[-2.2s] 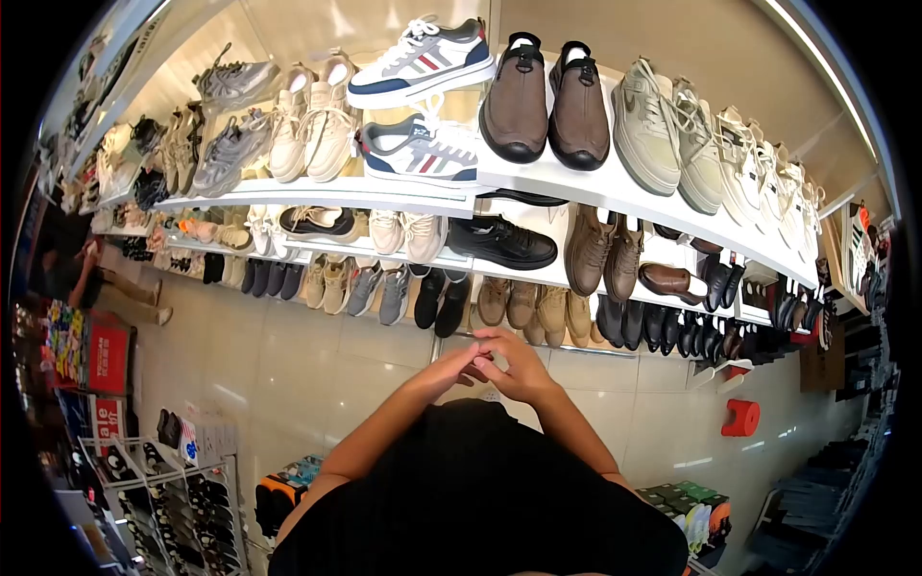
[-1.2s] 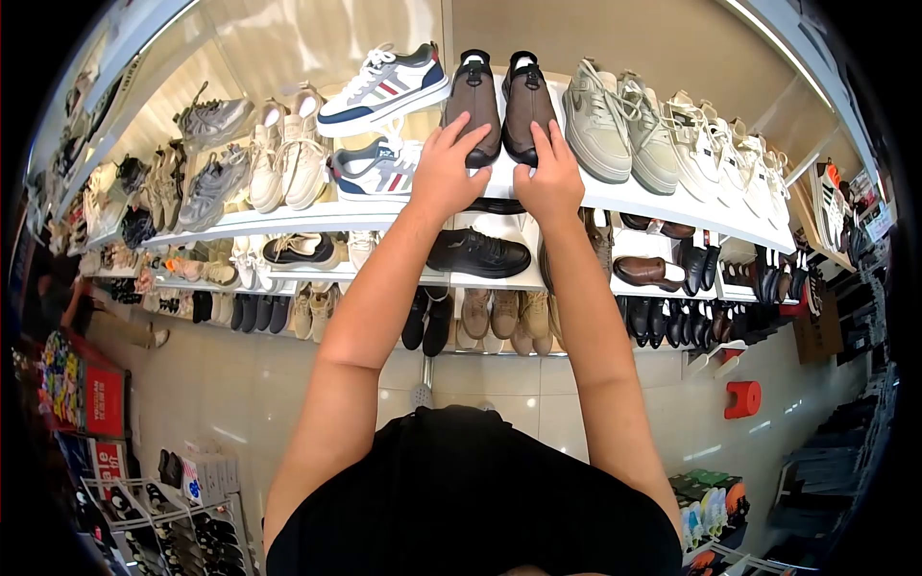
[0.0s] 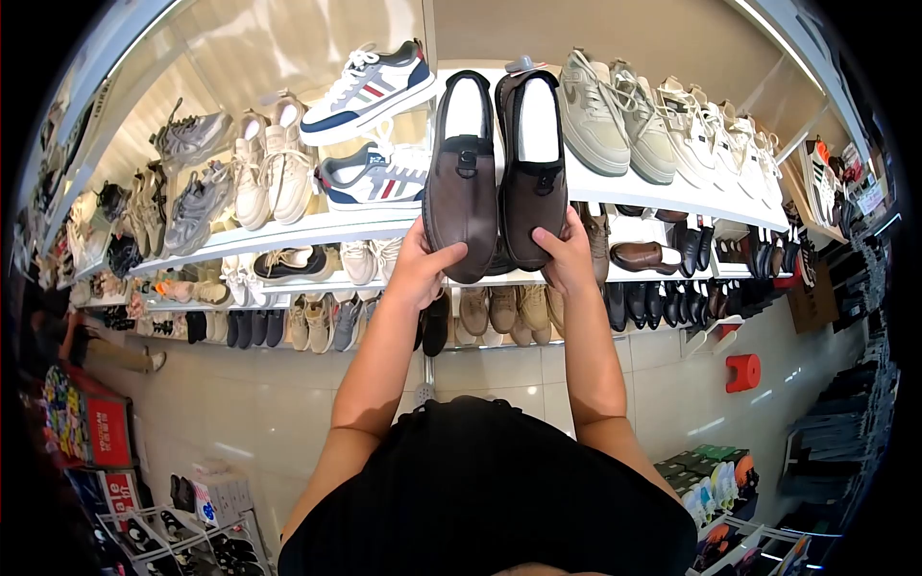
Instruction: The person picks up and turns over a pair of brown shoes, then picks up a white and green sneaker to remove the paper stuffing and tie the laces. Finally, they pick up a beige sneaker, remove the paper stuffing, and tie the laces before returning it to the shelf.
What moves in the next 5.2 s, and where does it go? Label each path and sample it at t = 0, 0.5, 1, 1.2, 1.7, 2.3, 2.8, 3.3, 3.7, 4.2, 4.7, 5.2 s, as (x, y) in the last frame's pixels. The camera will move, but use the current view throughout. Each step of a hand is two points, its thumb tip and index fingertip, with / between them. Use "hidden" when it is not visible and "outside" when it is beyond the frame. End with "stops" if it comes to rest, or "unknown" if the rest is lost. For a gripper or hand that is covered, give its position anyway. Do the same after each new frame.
brown slip-on shoe: (461, 180) (458, 251) (531, 290) (563, 292) (623, 326) (724, 337) (755, 327) (756, 322) (762, 317) (784, 330) (776, 319) (762, 294)
brown slip-on shoe with price tag: (532, 170) (567, 333) (645, 300) (668, 320) (713, 370) (760, 362) (784, 344) (779, 341) (785, 332) (802, 345) (797, 316) (781, 269)
left hand: (464, 245)/(452, 208) (483, 346)/(451, 263) (544, 354)/(527, 280) (573, 359)/(562, 291) (635, 350)/(624, 319) (714, 352)/(715, 340) (751, 332)/(750, 323) (757, 327)/(750, 313) (765, 334)/(754, 309) (785, 347)/(779, 320) (781, 332)/(772, 314) (769, 306)/(757, 287)
right hand: (532, 231)/(544, 198) (556, 318)/(557, 247) (621, 348)/(617, 275) (647, 359)/(646, 289) (695, 408)/(714, 350) (745, 372)/(754, 360) (769, 361)/(781, 353) (762, 356)/(776, 350) (771, 348)/(780, 341) (794, 353)/(797, 347) (792, 325)/(794, 315) (784, 285)/(786, 263)

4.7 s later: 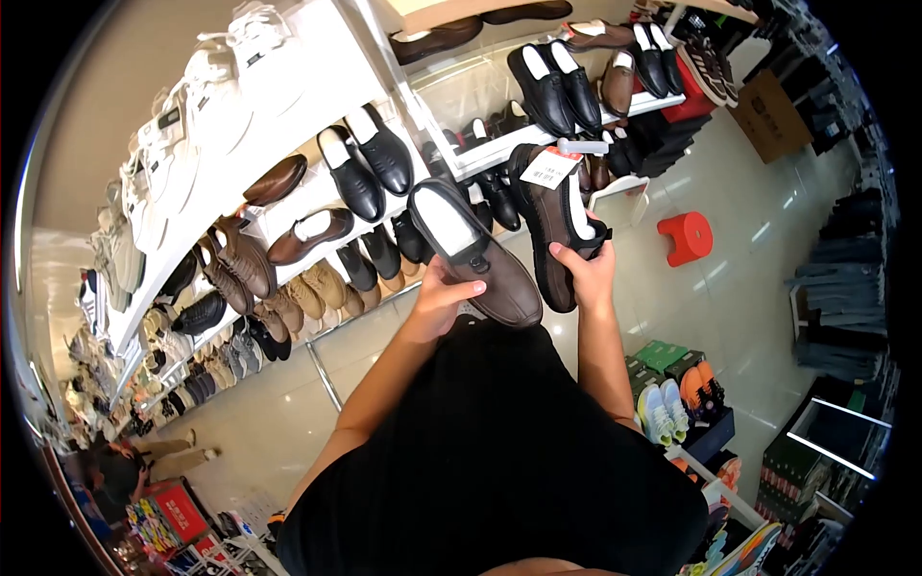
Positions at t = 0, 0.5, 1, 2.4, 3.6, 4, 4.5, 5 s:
brown slip-on shoe: (475, 256) (453, 202) (472, 137) (465, 115) stops
brown slip-on shoe with price tag: (553, 223) (482, 141) (455, 85) (456, 94) (454, 76) stops
left hand: (482, 286)/(472, 245) (477, 225)/(456, 194) (495, 132)/(467, 140) (492, 161)/(493, 184) (423, 285)/(429, 292) (412, 305)/(418, 313) (408, 299)/(413, 307) (373, 164)/(376, 144)
right hand: (553, 246)/(576, 211) (512, 161)/(500, 115) (484, 84)/(461, 62) (473, 77)/(455, 62) (429, 168)/(412, 138) (454, 130)/(446, 100) outside outside

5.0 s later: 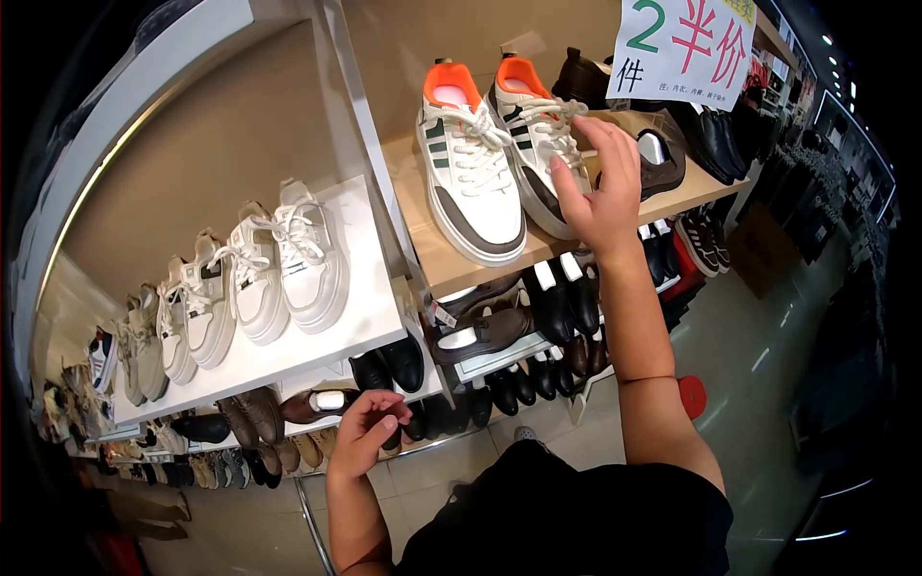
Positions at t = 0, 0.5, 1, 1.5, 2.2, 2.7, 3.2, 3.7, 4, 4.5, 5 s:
white sneaker with green stripes and orange collar: (468, 166) (464, 169) (447, 173) (331, 448) (322, 515) (339, 504) (359, 499) (361, 497) (342, 496) (359, 543) (401, 496)
white sneaker with green stripes and orange collar: (540, 147) (534, 151) (528, 146) (417, 381) (378, 451) (400, 433) (398, 437) (390, 451) (369, 463) (376, 493) (451, 437)
white shoe stuffing: (517, 86) (522, 85) (517, 70) hidden hidden hidden hidden hidden (312, 478) (364, 473) (410, 465)
left hand: (395, 420)/(399, 399) (499, 157)/(432, 102) (493, 194)/(438, 104) (298, 518)/(279, 440) outside/(282, 549) (291, 554)/(304, 538) (311, 542)/(315, 526) (324, 537)/(334, 531) (312, 535)/(323, 533) (355, 529)/(361, 536) (442, 480)/(431, 480)
right hand: (560, 161)/(578, 123) (525, 135)/(537, 90) (521, 155)/(538, 94) (419, 447)/(424, 351) (380, 465)/(350, 452) (392, 437)/(370, 427) (391, 434)/(370, 434) (381, 445)/(360, 447) (362, 479)/(353, 482) (359, 482)/(386, 489) (404, 504)/(419, 497)

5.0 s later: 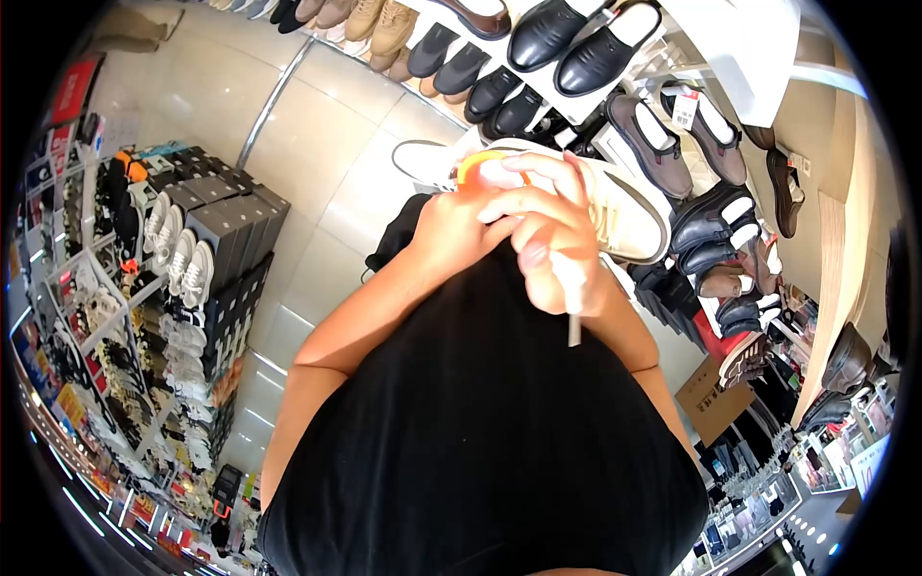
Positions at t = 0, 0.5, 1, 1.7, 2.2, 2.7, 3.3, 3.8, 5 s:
white sneaker with green stripes and orange collar: (432, 163) (501, 188) (506, 214) (372, 184) (234, 220) (204, 210) (196, 102) hidden (143, 32)
white sneaker with green stripes and orange collar: (583, 199) (561, 218) (581, 249) (459, 211) (307, 188) (255, 161) (204, 65) (200, 42) (179, 16)
white shoe stuffing: (528, 174) (545, 207) hidden hidden hidden hidden hidden (191, 23) (183, 1)
left hand: (520, 222)/(507, 204) (551, 239)/(542, 242) (573, 278)/(575, 275) (470, 252)/(468, 248) (312, 209)/(301, 215) (260, 181)/(253, 179) (193, 68)/(176, 86) (191, 34)/(187, 48) (174, 11)/outside
right hand: (506, 241)/(517, 242) (602, 220)/(613, 205) (576, 237)/(565, 206) (452, 226)/(433, 180) (316, 182)/(307, 150) (262, 155)/(270, 130) (196, 63)/(211, 39) (188, 31)/(198, 12) (177, 16)/(192, 7)

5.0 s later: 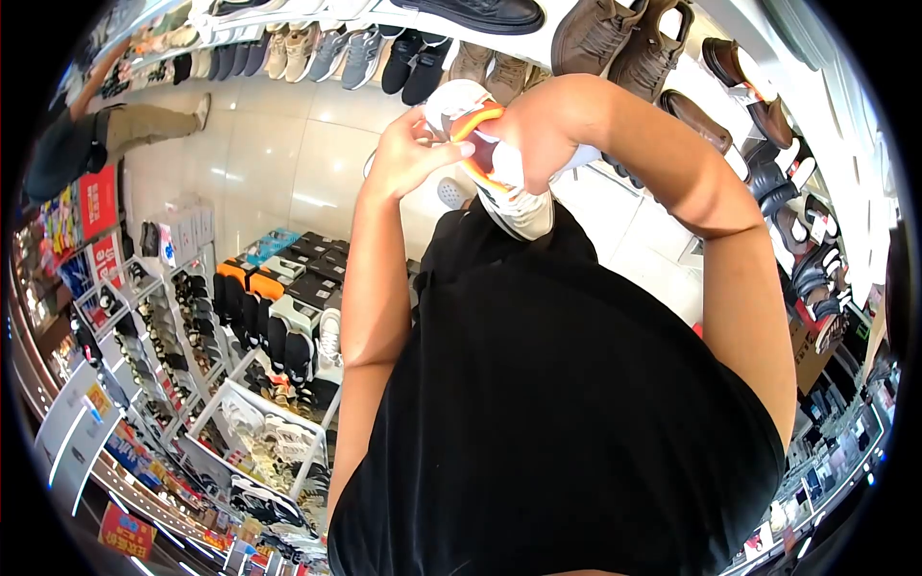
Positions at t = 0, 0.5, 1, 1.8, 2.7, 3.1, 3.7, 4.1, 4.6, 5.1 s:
white sneaker with green stripes and orange collar: (375, 167) (390, 188) (302, 207) hidden (298, 211) (280, 199) (137, 98) (130, 103) (119, 185) (136, 180)
white sneaker with green stripes and orange collar: (493, 161) (431, 168) (402, 189) (376, 227) (370, 213) (358, 198) outside hidden hidden hidden
white shoe stuffing: (490, 132) (453, 123) (401, 182) (358, 216) (357, 207) (356, 208) outside hidden hidden hidden
left hand: (469, 147)/(452, 113) (403, 153)/(391, 125) (370, 178)/(361, 145) (342, 228)/(338, 180) (342, 195)/(332, 166) (335, 207)/(311, 162) (82, 245)/(127, 80) (80, 179)/(114, 102) (97, 204)/(123, 170) (139, 191)/(154, 176)
right hand: (546, 186)/(499, 144) (433, 168)/(424, 109) (377, 195)/(411, 145) (344, 213)/(357, 174) (343, 197)/(354, 170) (384, 275)/(373, 149) unknown

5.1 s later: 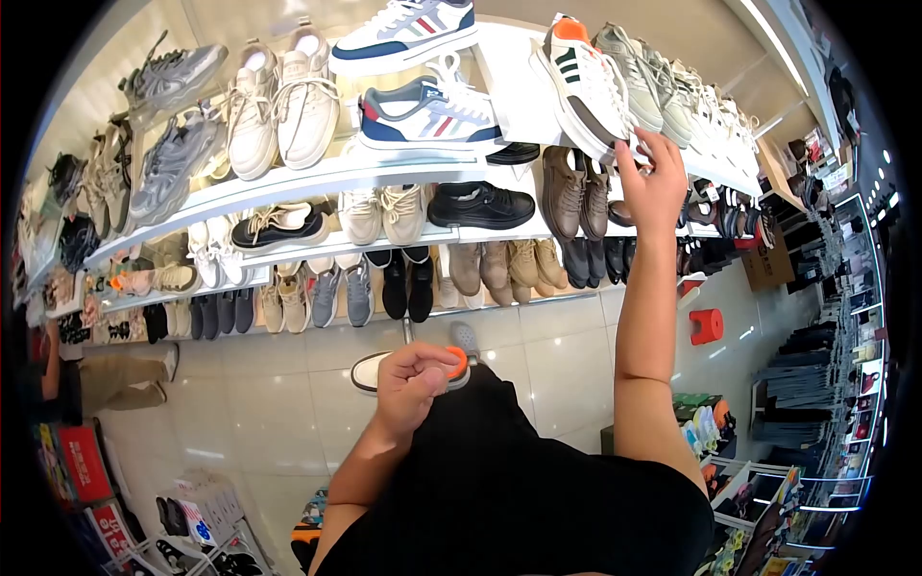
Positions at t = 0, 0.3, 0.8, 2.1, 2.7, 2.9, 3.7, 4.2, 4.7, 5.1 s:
white sneaker with green stripes and orange collar: (408, 372) (409, 364) (418, 329) (484, 321) (465, 298) (470, 287) (493, 292) (501, 278) (492, 277) (508, 266)
left hand: (434, 375)/(452, 356) (420, 363)/(438, 348) (497, 339)/(503, 329) (468, 296)/(484, 281) (446, 297)/(414, 281) (488, 310)/(472, 290) (490, 304)/(488, 289) (497, 297)/(495, 284) (489, 276)/(488, 275) (509, 268)/(502, 279)
right hand: (621, 147)/(637, 131) (503, 300)/(513, 272) (421, 360)/(416, 351) (470, 339)/(463, 333) (478, 279)/(482, 293) (477, 282)/(479, 293) (492, 282)/(489, 278) (494, 272)/(490, 267) (511, 241)/(514, 236) (503, 252)/(481, 229)

